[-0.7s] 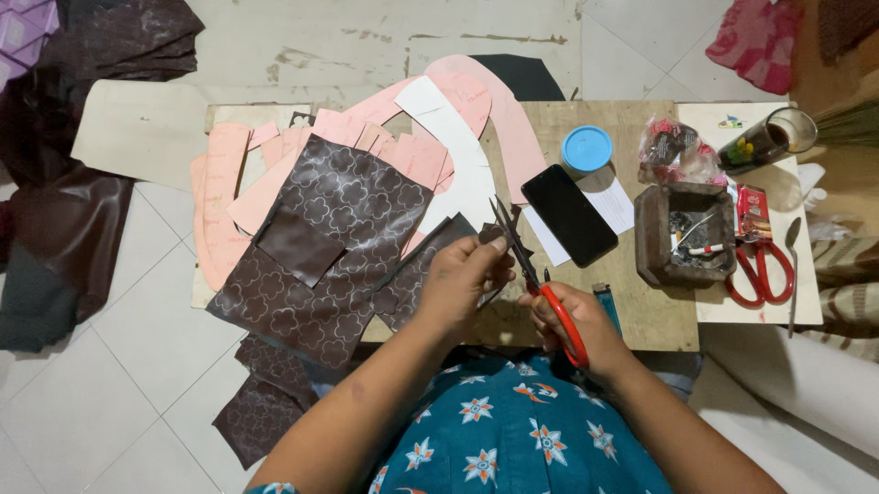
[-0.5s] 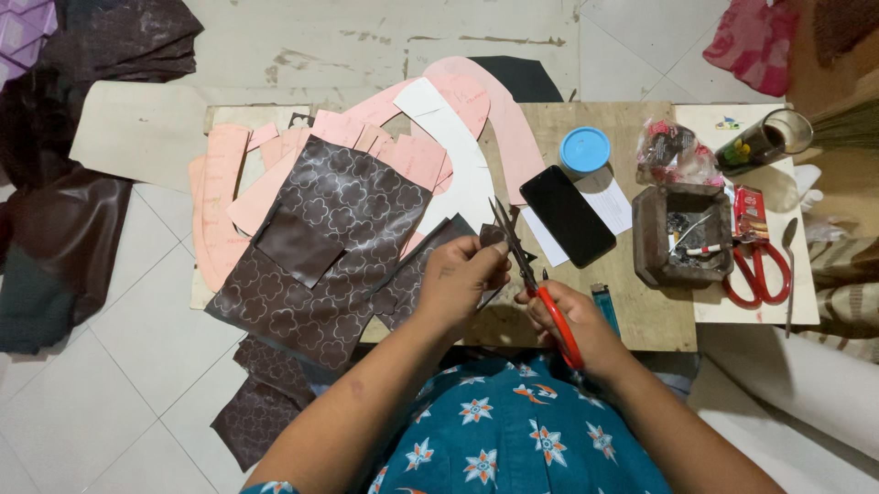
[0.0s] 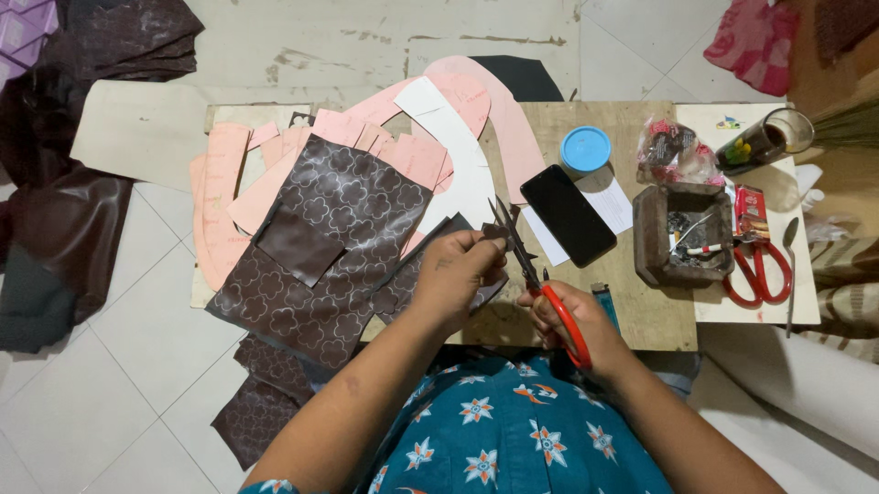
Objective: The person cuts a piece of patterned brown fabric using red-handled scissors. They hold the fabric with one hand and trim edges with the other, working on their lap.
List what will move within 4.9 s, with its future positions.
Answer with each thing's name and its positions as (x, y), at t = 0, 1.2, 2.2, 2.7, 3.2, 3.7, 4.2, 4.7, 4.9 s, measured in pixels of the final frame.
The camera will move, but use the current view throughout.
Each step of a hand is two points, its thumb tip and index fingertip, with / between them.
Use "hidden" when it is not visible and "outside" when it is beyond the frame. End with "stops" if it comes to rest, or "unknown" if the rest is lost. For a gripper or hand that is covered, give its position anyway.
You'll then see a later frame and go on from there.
smaller patterned brown fabric piece: (420, 272) (467, 285) (416, 275) (420, 273) (421, 273) (417, 274) (464, 292) (413, 275) (413, 276)
left hand: (499, 242)/(501, 254) (485, 230)/(489, 232) (507, 252)/(497, 237) (517, 256)/(510, 241) (511, 250)/(515, 248) (506, 245)/(513, 249) (499, 237)/(505, 240) (511, 249)/(514, 251) (509, 250)/(512, 252)

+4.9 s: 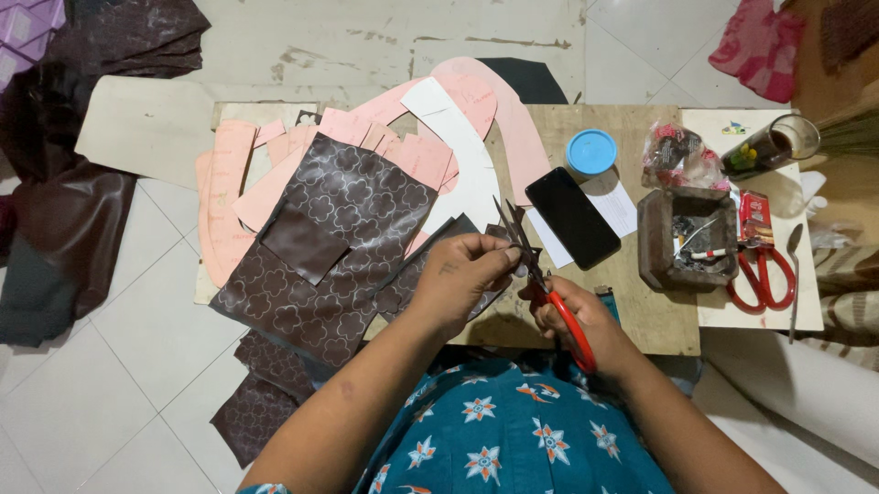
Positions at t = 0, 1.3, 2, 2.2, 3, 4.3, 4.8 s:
red-handled scissors with long dark blades: (547, 288) (532, 253) (517, 245) (518, 245) (509, 243) (510, 256) (510, 255)
smaller patterned brown fabric piece: (418, 277) (444, 297) stops
small brown flower-shaped cutout: hidden (466, 192) (402, 155) (399, 151) (457, 187) (462, 205) (462, 205)
left hand: (513, 252)/(517, 254) (459, 201)/(454, 175) (375, 155)/(394, 148) (379, 161)/(390, 149) (454, 191)/(448, 177) (464, 210)/(451, 188) (464, 210)/(451, 188)
right hand: (544, 307)/(529, 300) (528, 264)/(518, 272) (513, 257)/(510, 268) (513, 256)/(508, 267) (503, 260)/(490, 259) (507, 271)/(492, 265) (503, 270)/(494, 267)

